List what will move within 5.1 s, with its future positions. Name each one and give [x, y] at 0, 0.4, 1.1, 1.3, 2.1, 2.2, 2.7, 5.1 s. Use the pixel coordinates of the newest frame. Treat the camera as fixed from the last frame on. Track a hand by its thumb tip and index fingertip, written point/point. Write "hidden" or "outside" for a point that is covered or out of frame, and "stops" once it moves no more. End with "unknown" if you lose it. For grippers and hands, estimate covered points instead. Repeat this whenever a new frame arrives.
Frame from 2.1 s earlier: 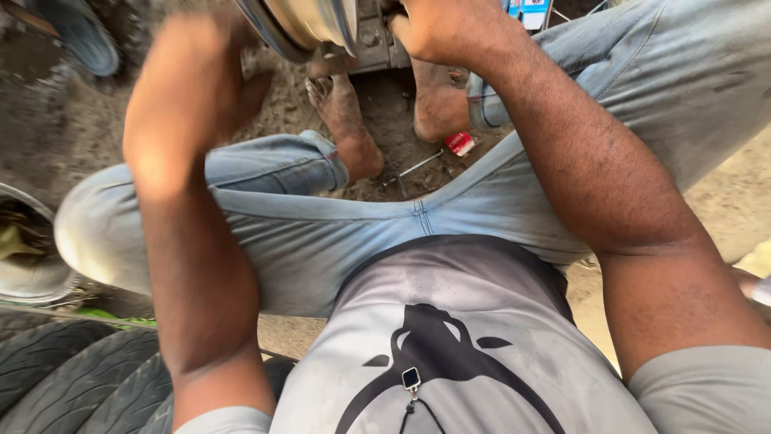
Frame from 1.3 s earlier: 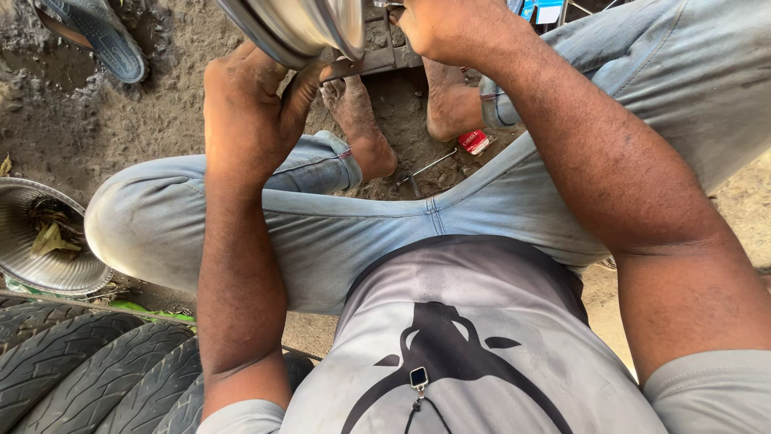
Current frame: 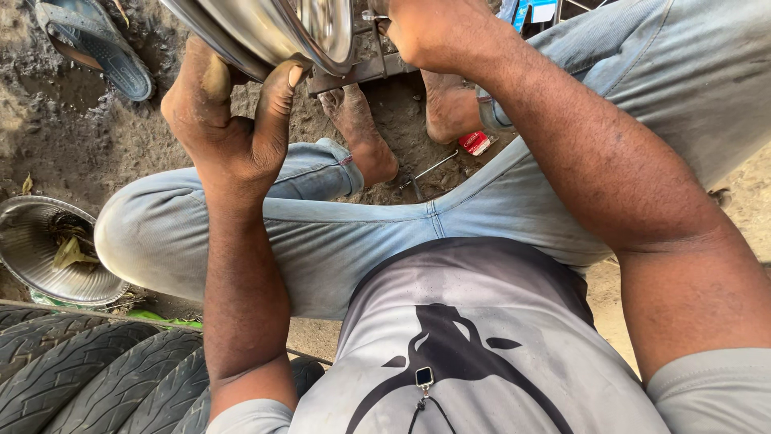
chrome spoked motorcycle wheel: [271, 24] [269, 28] [257, 16] [259, 17] [270, 11] [270, 13] outside outside
small silver spanner: [373, 17] [374, 16] [369, 9] [371, 12] outside outside outside hidden
left hand: [297, 61]/[252, 19] [271, 54]/[251, 33] [277, 74]/[273, 49] [288, 80]/[279, 63] [304, 67]/[288, 52] [302, 60]/[293, 49] [252, 25]/outside outside
right hand: [395, 29]/[403, 24] [391, 27]/[403, 22] [392, 24]/[401, 21] [390, 24]/[396, 19] outside outside outside unknown

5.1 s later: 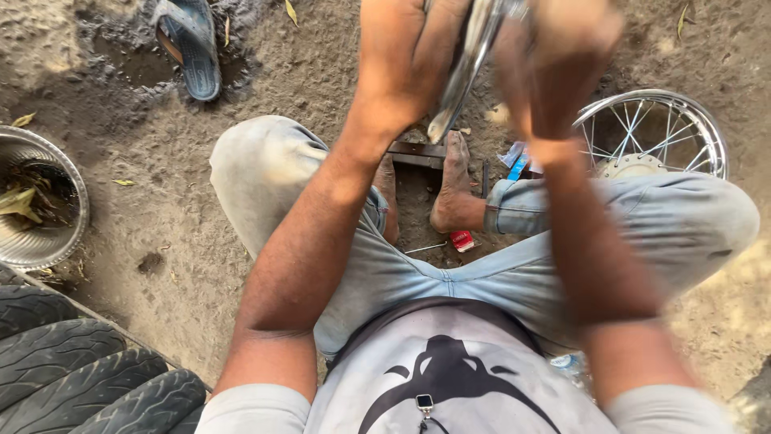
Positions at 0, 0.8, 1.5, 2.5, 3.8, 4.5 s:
chrome spoked motorcycle wheel: [467, 42] outside [490, 1] outside outside outside
small silver spanner: hidden hidden [525, 33] hidden outside outside
left hand: outside/[453, 20] outside/[458, 11] [461, 18]/[464, 17] outside outside outside

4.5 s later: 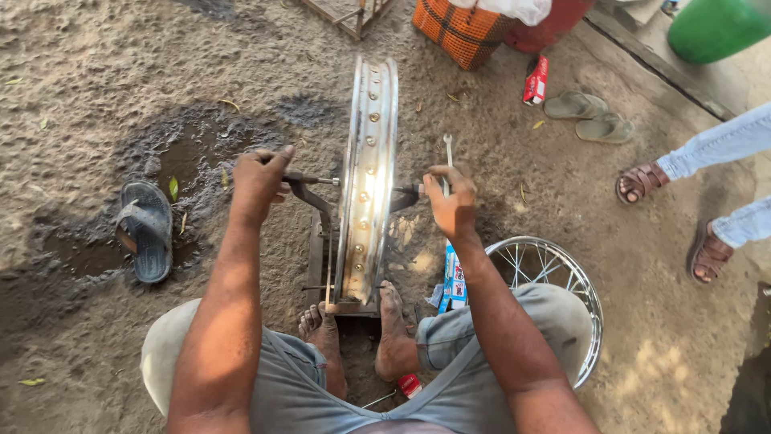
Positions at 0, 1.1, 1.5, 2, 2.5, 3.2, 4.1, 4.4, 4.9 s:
chrome spoked motorcycle wheel: [367, 183] [367, 183] [365, 190] [358, 184] [325, 169] [311, 246] [319, 252] stops
small silver spanner: [448, 163] [453, 149] [409, 168] [411, 166] [426, 168] hidden hidden hidden hidden
left hand: [290, 148]/[286, 161] [287, 143]/[280, 145] [338, 151]/[339, 140] [338, 198]/[347, 173] [299, 266]/[293, 264] [297, 288]/[302, 274] [304, 301]/[312, 282] [312, 335]/[314, 308] [331, 313]/[330, 299]
right hand: [429, 173]/[435, 168] [422, 174]/[436, 163] [413, 197]/[412, 197] [415, 196]/[412, 195] [415, 194]/[419, 179] [377, 294]/[386, 288] [379, 292]/[384, 297] [373, 292]/[383, 299] [371, 292]/[382, 298]

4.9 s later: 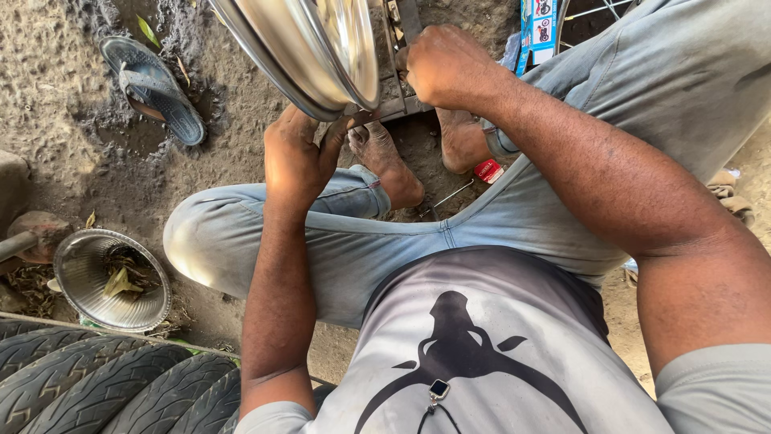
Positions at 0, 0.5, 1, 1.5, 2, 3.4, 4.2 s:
chrome spoked motorcycle wheel: [304, 42] [299, 46] [303, 48] [301, 39] [284, 33] [289, 42] [288, 47]
left hand: [349, 120]/[338, 103] [350, 122]/[341, 105] [350, 116]/[344, 105] [353, 112]/[348, 103] [302, 94]/[254, 69] [332, 110]/[286, 85] [332, 110]/[303, 96]

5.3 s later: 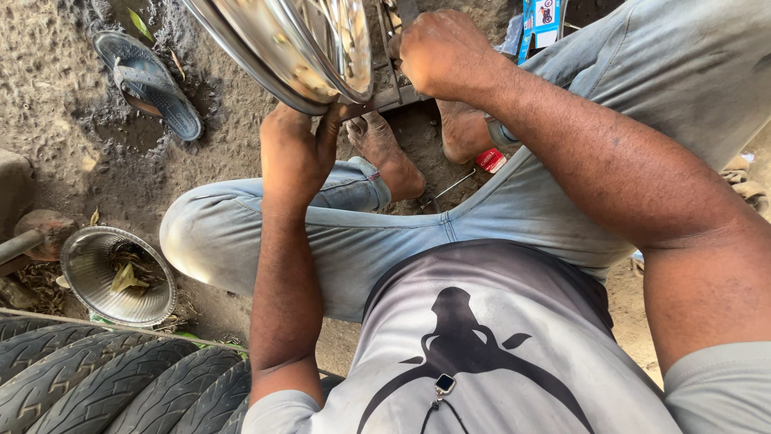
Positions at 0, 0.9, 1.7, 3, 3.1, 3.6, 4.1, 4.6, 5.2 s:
chrome spoked motorcycle wheel: [289, 40] [299, 46] [284, 40] outside outside outside outside outside outside
left hand: [341, 104]/[330, 93] [353, 116]/[338, 96] [338, 103]/[332, 91] outside outside outside outside outside outside
right hand: [407, 58]/[422, 59] [409, 60]/[421, 59] [408, 56]/[412, 58] outside outside outside outside [294, 11]/outside [351, 11]/[364, 19]

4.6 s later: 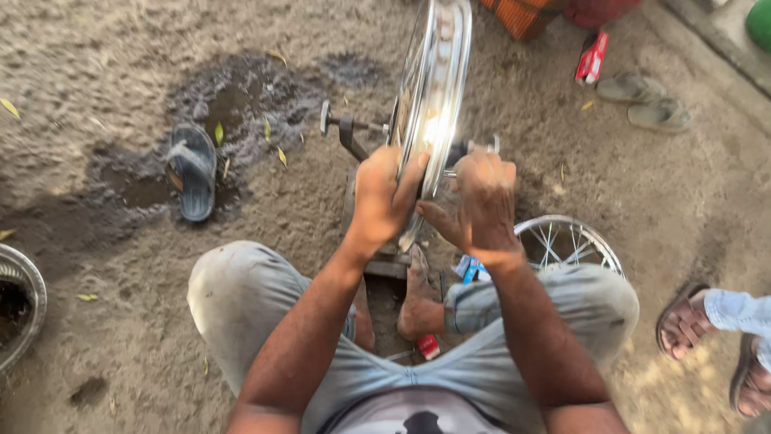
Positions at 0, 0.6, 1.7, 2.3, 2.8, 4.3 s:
chrome spoked motorcycle wheel: [431, 108] [428, 117] [420, 119] [429, 120] [419, 125] [374, 212]
small silver spanner: [453, 176] hidden hidden hidden [475, 238] [444, 252]
left hand: [423, 156]/[419, 167] [423, 155]/[422, 166] [425, 148]/[429, 161] [422, 162]/[423, 170] [444, 54]/[429, 79] [363, 203]/[352, 198]
right hand: [415, 204]/[449, 188] [428, 217]/[429, 223] [450, 168]/[450, 168] [444, 180]/[449, 205] [481, 237]/[484, 261] [450, 252]/[456, 258]

